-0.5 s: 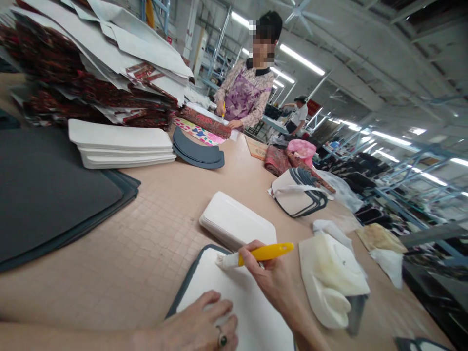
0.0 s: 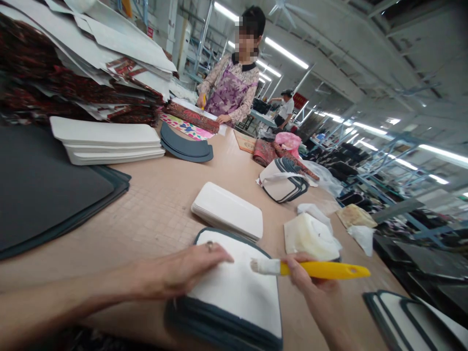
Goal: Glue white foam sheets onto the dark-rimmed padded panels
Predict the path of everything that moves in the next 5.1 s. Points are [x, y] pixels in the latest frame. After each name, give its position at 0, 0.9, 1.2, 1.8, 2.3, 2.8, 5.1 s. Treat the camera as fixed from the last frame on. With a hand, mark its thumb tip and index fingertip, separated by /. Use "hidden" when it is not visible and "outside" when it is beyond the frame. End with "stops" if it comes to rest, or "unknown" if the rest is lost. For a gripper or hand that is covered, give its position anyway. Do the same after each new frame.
yellow-handled glue brush: [311, 269] [325, 318] [367, 291] [280, 223] [271, 221] [348, 255] [302, 306]
white foam sheet: [228, 209] [228, 209] [228, 209] [232, 208] [234, 203] [264, 239] [233, 272]
left hand: [202, 275]/[233, 271] [187, 269]/[231, 243] [225, 230]/[235, 228] [224, 219]/[226, 213] [227, 205]/[230, 207] [222, 198]/[222, 193] [194, 255]/[204, 247]
right hand: [286, 260]/[284, 265] [301, 308]/[305, 319] [333, 269]/[321, 266] [271, 214]/[264, 211] [261, 221]/[260, 206] [316, 244]/[329, 222] [286, 287]/[289, 273]

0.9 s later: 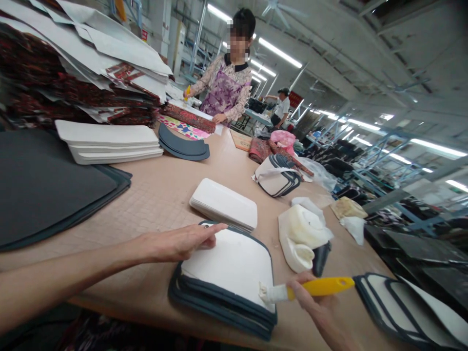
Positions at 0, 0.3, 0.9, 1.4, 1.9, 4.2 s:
yellow-handled glue brush: [309, 289] [341, 261] [271, 212] [263, 211] [326, 233] [291, 282]
white foam sheet: [224, 203] [224, 203] [228, 201] [230, 196] [254, 223] [229, 256]
left hand: [187, 253]/[226, 229] [221, 219]/[230, 216] [221, 211]/[223, 205] [223, 198]/[226, 200] [216, 187]/[217, 184] [193, 242]/[202, 235]
right hand: [288, 282]/[292, 292] [314, 245]/[305, 246] [263, 204]/[257, 202] [254, 211]/[254, 198] [299, 225]/[313, 207] [276, 267]/[280, 256]

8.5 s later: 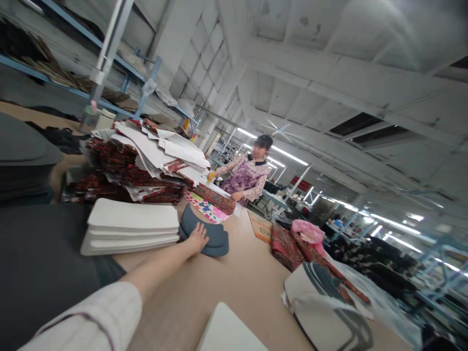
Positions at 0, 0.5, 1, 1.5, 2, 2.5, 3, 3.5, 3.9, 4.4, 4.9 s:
yellow-handled glue brush: hidden hidden outside [218, 280] [213, 280] [215, 303] [306, 271] hidden hidden [274, 307] outside
dark-rimmed padded panel: hidden [216, 246] [207, 268] [178, 313] [171, 306] [168, 323] [216, 252] hidden hidden hidden hidden
dark-rimmed padded panel: [204, 234] [213, 249] [203, 273] [173, 318] [165, 312] [156, 331] [171, 282] stops
left hand: [204, 256]/[209, 242] [226, 222]/[222, 221] [213, 255]/[212, 261] [198, 267]/[196, 272] [195, 264]/[195, 269] [188, 283]/[194, 288] [211, 212]/[229, 220] outside outside outside [237, 345]/[247, 347]

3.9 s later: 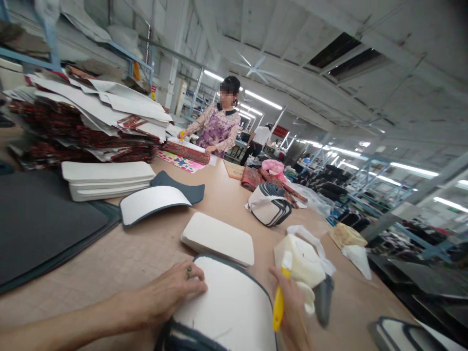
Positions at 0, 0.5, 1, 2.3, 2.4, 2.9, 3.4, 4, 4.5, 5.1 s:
yellow-handled glue brush: [282, 292] [222, 202] [259, 217] [324, 274] [325, 292] [346, 335] [236, 249] [303, 290] [215, 281] outside
white foam sheet: [219, 237] [219, 237] [219, 237] [221, 222] [220, 232] [199, 188] [168, 212] stops
left hand: [187, 292]/[209, 289] [198, 244]/[207, 240] [200, 222]/[207, 223] [214, 196]/[213, 185] [223, 208]/[222, 204] [179, 172]/[182, 152] [187, 312]/[197, 315] [186, 308]/[195, 315] [189, 281]/[209, 264] [194, 283]/[212, 270]
right hand: [273, 281]/[270, 271] [212, 198]/[213, 206] [246, 216]/[248, 223] [304, 254]/[308, 240] [310, 268]/[298, 255] [324, 299]/[305, 274] [220, 246]/[220, 250] [285, 283]/[284, 288] [196, 285]/[194, 291] [306, 346]/outside

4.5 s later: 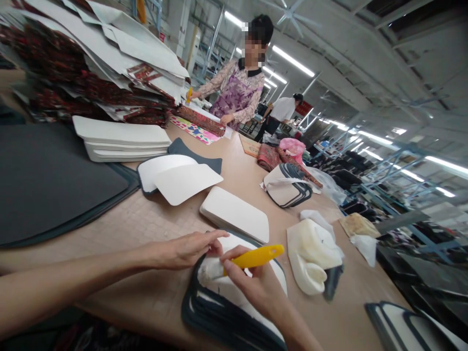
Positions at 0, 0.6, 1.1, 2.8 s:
yellow-handled glue brush: [245, 260] [353, 339] [291, 226] outside
white foam sheet: [186, 182] [186, 182] [187, 181] [312, 244]
left hand: [211, 253]/[231, 239] [217, 255]/[233, 245] [158, 215]/[186, 188] [205, 178]/[229, 203]
right hand: [225, 262]/[222, 266] [328, 326]/[326, 332] [277, 211]/[262, 207] [388, 323]/[410, 301]

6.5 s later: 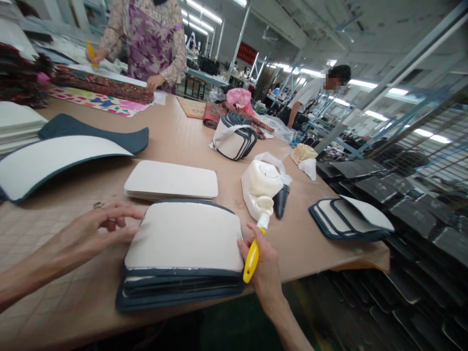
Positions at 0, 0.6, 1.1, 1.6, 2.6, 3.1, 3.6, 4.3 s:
yellow-handled glue brush: [254, 250] [246, 249] [250, 242] [251, 254] [276, 245] [276, 244] [275, 243] [258, 243]
dark-rimmed padded panel: [186, 239] [186, 239] [186, 239] [182, 243] [194, 248] [157, 250] [184, 252] [182, 252]
white foam sheet: [186, 236] [187, 238] [186, 243] [182, 242] [195, 247] [159, 249] [194, 247] [187, 248]
left hand: [144, 226]/[148, 222] [210, 243]/[228, 237] [207, 247]/[223, 236] [217, 222]/[219, 206] [158, 185]/[160, 197] [99, 247]/[137, 175] [130, 232]/[132, 176] [178, 243]/[197, 233]
right hand: [242, 239]/[244, 225] [239, 244]/[232, 228] [237, 240]/[234, 228] [238, 244]/[244, 230] [255, 239]/[265, 228] unknown

